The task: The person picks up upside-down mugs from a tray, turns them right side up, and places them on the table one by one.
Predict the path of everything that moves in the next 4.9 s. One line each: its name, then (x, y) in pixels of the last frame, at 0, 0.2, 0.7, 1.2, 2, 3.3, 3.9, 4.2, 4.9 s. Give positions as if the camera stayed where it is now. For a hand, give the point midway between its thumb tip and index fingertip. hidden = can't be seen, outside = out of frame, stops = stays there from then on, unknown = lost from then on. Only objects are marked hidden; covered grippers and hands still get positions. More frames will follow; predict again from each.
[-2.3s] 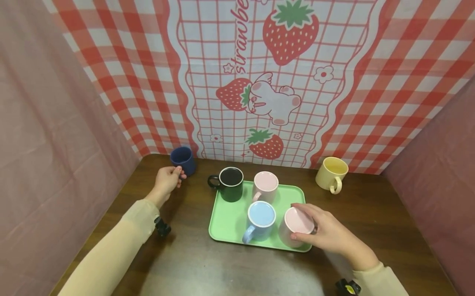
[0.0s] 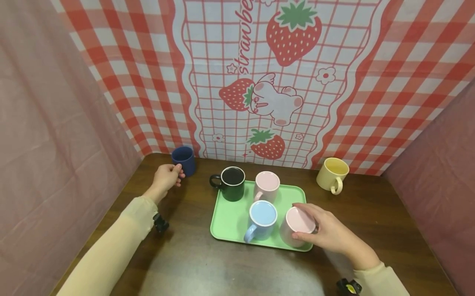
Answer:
black mug: (232, 183) (232, 183) (232, 183) (232, 183) (232, 183) (233, 184) (227, 173) (226, 165) (238, 163)
left hand: (187, 168) (186, 168) (184, 163) (198, 168) (206, 172) (221, 177) (215, 167) (221, 169) (241, 176)

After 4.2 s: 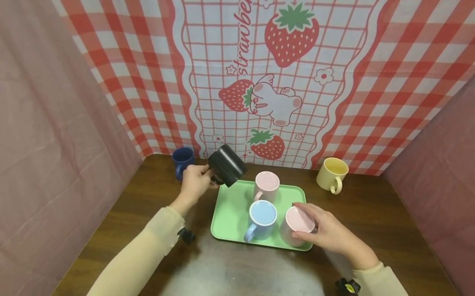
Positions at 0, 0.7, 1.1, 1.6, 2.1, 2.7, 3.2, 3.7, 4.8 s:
black mug: (226, 165) (238, 163) (248, 163) (256, 166) (259, 166) (261, 169) (260, 167) (263, 167) (266, 165)
left hand: (221, 169) (241, 176) (252, 179) (260, 182) (265, 183) (269, 186) (267, 188) (270, 188) (274, 190)
right hand: (297, 219) (297, 219) (296, 218) (287, 201) (276, 186) (269, 188) (266, 188) (267, 189) (271, 186)

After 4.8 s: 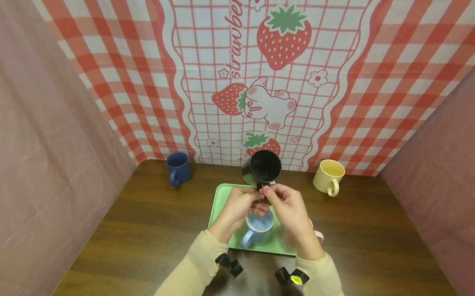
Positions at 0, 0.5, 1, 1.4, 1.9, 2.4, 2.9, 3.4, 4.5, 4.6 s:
black mug: (261, 169) (262, 168) (265, 167) (272, 165) (295, 162) (306, 161) (311, 164) (307, 166) (297, 171) (297, 171)
left hand: (271, 194) (272, 193) (273, 194) (272, 193) (267, 188) (266, 188) (266, 195) (261, 211) (262, 217) (262, 217)
right hand: (266, 190) (267, 190) (271, 188) (277, 186) (300, 185) (311, 182) (315, 182) (312, 181) (302, 182) (301, 182)

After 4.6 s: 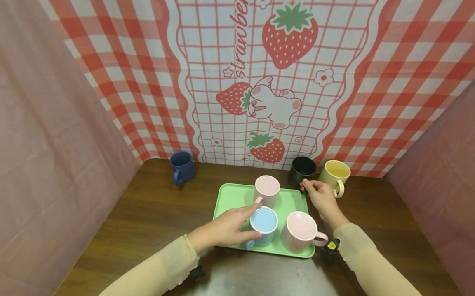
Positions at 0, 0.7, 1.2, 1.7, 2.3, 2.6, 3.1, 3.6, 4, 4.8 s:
right hand: (306, 182) (308, 180) (310, 183) (314, 192) (317, 220) (313, 222) (319, 235) (320, 240) stops

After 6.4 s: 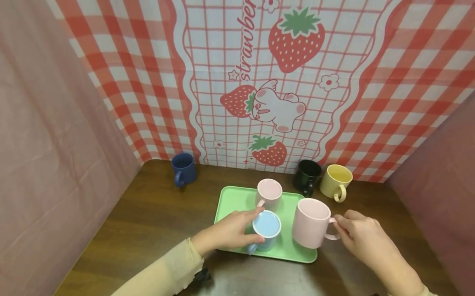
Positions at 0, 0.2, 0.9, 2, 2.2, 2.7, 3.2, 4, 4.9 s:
large pink mug: (311, 223) (312, 217) (307, 204) (293, 181) (291, 181) (293, 177) (292, 174) (285, 175) (283, 177)
left hand: (268, 222) (268, 222) (269, 222) (269, 221) (268, 221) (269, 221) (269, 221) (267, 211) (279, 197)
right hand: (338, 223) (339, 218) (336, 203) (307, 194) (303, 195) (295, 191) (287, 194) (282, 197) (278, 200)

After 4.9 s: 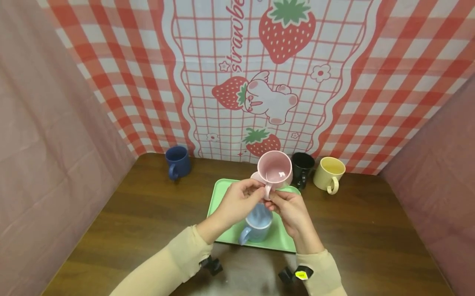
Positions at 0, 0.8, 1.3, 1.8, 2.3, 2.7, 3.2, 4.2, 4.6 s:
large pink mug: (275, 169) (275, 173) (278, 174) (277, 174) (256, 163) (231, 153) (208, 157) (206, 163) (207, 162)
left hand: (271, 189) (278, 197) (277, 198) (268, 193) (249, 182) (226, 170) (206, 168) (209, 170) (209, 170)
right hand: (270, 192) (270, 195) (270, 198) (273, 201) (283, 202) (294, 210) (303, 219) stops

